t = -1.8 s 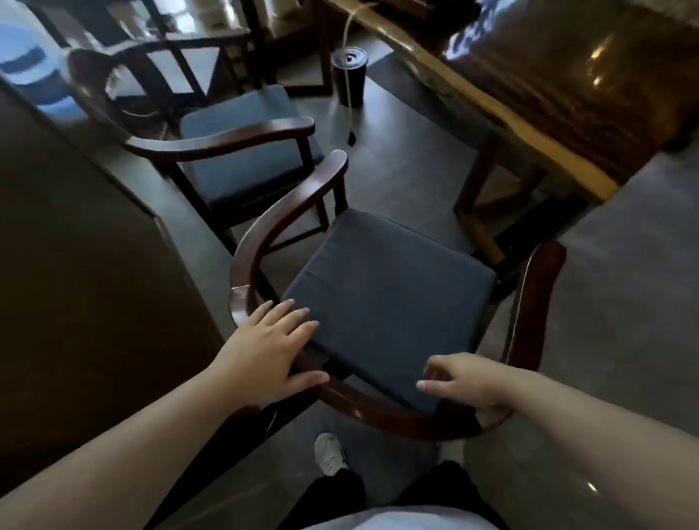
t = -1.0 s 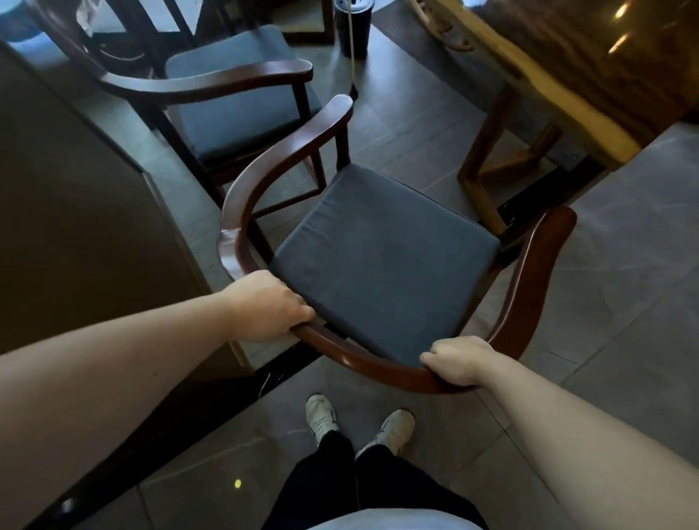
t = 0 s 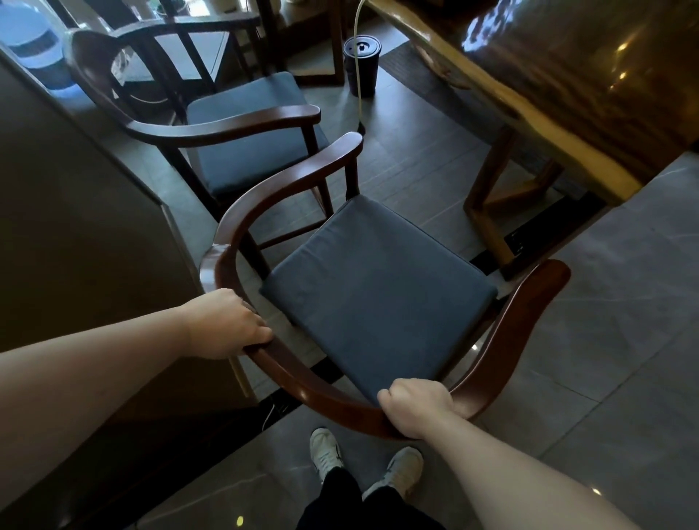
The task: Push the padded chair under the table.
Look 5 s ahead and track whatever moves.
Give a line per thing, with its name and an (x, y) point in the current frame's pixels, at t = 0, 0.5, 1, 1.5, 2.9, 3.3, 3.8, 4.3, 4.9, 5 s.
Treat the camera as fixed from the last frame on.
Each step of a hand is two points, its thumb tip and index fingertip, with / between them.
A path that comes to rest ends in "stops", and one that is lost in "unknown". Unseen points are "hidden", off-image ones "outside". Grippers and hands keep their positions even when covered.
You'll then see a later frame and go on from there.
wooden armchair with blue padded seat: (378, 295) (371, 298) (342, 286) (351, 275) (364, 266) (367, 275) (390, 271) (390, 271) (397, 270) (400, 270)
left hand: (258, 350)/(272, 339) (236, 349)/(270, 331) (227, 254)/(247, 249) (262, 252)/(274, 247) (311, 168)/(306, 158) (324, 159)/(320, 147) (342, 191)/(358, 167) (290, 247)/(306, 228) (286, 281)/(295, 279) (297, 288)/(301, 281)
right hand: (397, 391)/(394, 398) (384, 393)/(394, 409) (337, 369)/(354, 406) (294, 321)/(302, 338) (334, 138)/(344, 154) (351, 138)/(355, 148) (431, 245)/(459, 233) (334, 379)/(361, 324) (407, 395)/(409, 379) (422, 396)/(421, 380)

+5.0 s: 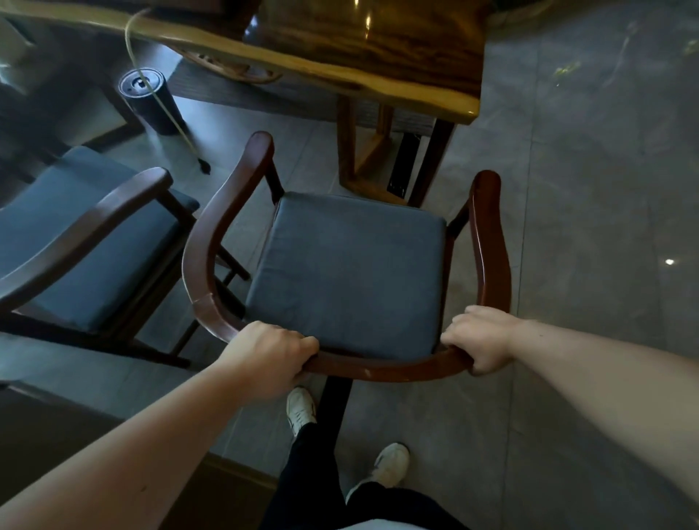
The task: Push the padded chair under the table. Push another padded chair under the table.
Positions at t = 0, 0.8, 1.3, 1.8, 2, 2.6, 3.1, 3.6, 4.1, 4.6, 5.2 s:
wooden armchair with blue padded seat: (349, 276) (345, 247) (342, 249) (353, 237) (354, 237) (349, 215) (351, 209) (173, 180) stops
left hand: (307, 369)/(304, 359) (269, 303)/(279, 292) (312, 318)/(320, 306) (357, 300)/(351, 292) (357, 302)/(348, 291) (355, 267)/(347, 258) (349, 256)/(341, 244) (283, 214)/(259, 185) (104, 229)/(69, 197) outside outside
right hand: (470, 368)/(458, 356) (424, 335)/(416, 330) (444, 334)/(434, 313) (474, 302)/(457, 286) (469, 304)/(454, 285) (462, 274)/(447, 265) (457, 268)/(442, 254) (352, 193)/(328, 160) (195, 190)/(163, 158) (94, 206)/(54, 169) (19, 244)/outside

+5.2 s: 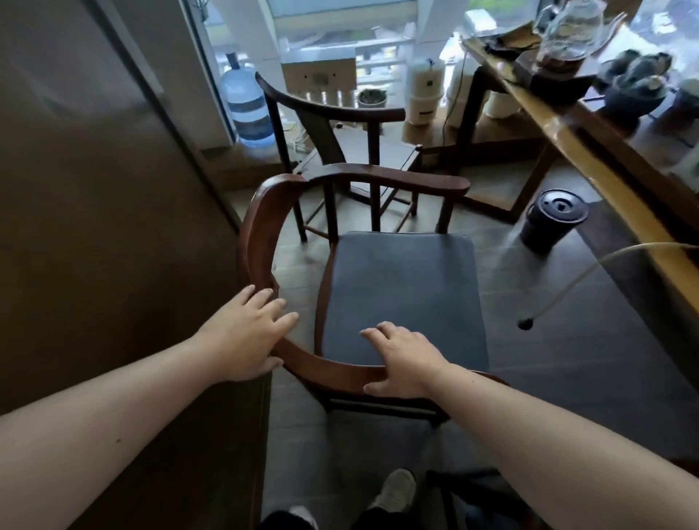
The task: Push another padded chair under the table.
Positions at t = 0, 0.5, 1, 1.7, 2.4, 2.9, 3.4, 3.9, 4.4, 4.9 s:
wooden armchair with blue padded seat: (404, 301) (404, 301) (406, 307) (430, 307) (419, 301) (430, 304) (466, 326) (489, 331) (485, 310) (484, 303)
left hand: (291, 357)/(302, 306) (258, 339)/(293, 297) (260, 312)/(279, 302) (304, 323)/(322, 312) (293, 266)/(300, 267) (303, 273)/(313, 284) (343, 290)/(348, 295) (368, 313)/(385, 309) (400, 278)/(419, 285) (364, 276)/(393, 277)
right hand: (363, 384)/(362, 326) (345, 389)/(349, 340) (345, 393)/(371, 381) (428, 405)/(440, 383) (372, 351)/(404, 387) (421, 366)/(439, 386) (467, 401)/(483, 424) (496, 417)/(503, 424) (430, 342)/(447, 341) (362, 320)/(397, 334)

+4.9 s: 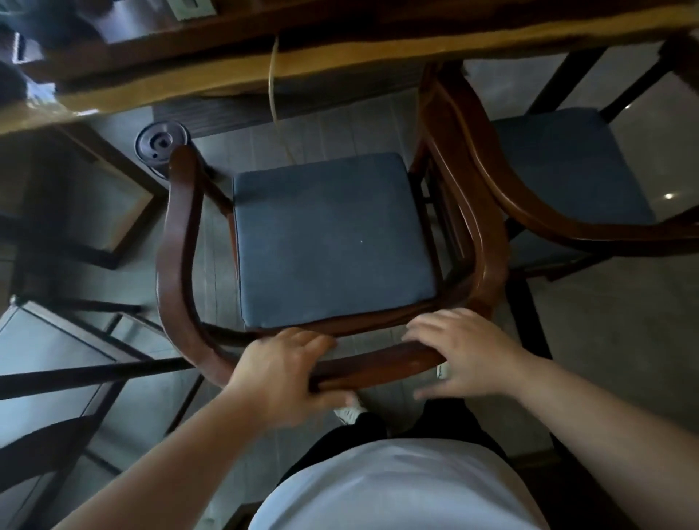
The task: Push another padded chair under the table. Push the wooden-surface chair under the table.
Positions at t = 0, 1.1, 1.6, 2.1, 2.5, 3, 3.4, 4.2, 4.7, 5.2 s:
wooden armchair with blue padded seat: (330, 238) (329, 220) (325, 211) (323, 212) (320, 201) stops
wooden chair with bare wooden seat: (55, 399) (55, 399) (55, 399) (55, 399) (55, 399) (55, 399) (55, 399) (55, 399) (7, 415) (45, 374)
left hand: (353, 398)/(333, 349) (321, 341)/(309, 332) (314, 330)/(307, 310) (324, 307)/(315, 293) (296, 309)/(271, 276) (124, 348)/(89, 326) (53, 412)/outside outside outside outside
right hand: (408, 392)/(402, 341) (404, 321)/(400, 300) (396, 298)/(394, 275) (398, 298)/(395, 273) (368, 324)/(355, 257) (202, 301)/(159, 248) (92, 360)/(30, 332) outside outside outside/(16, 392)

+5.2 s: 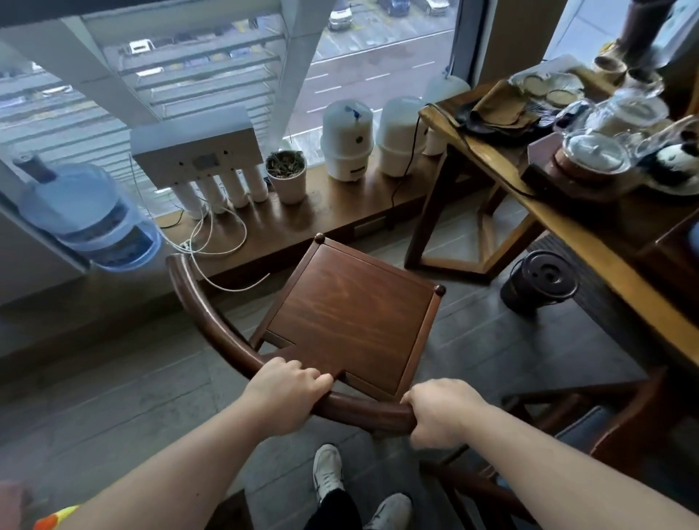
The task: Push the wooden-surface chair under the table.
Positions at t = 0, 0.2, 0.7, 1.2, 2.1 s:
wooden chair with bare wooden seat: (349, 317) (384, 321) (450, 326) (426, 300) (456, 292)
left hand: (313, 398)/(321, 384) (340, 394)/(345, 385) (368, 369)/(383, 354) (336, 319)/(342, 316) (390, 284)/(400, 288)
right hand: (412, 438)/(404, 418) (436, 453)/(426, 431) (452, 454)/(458, 437) (403, 415)/(408, 410) (431, 381)/(442, 385)

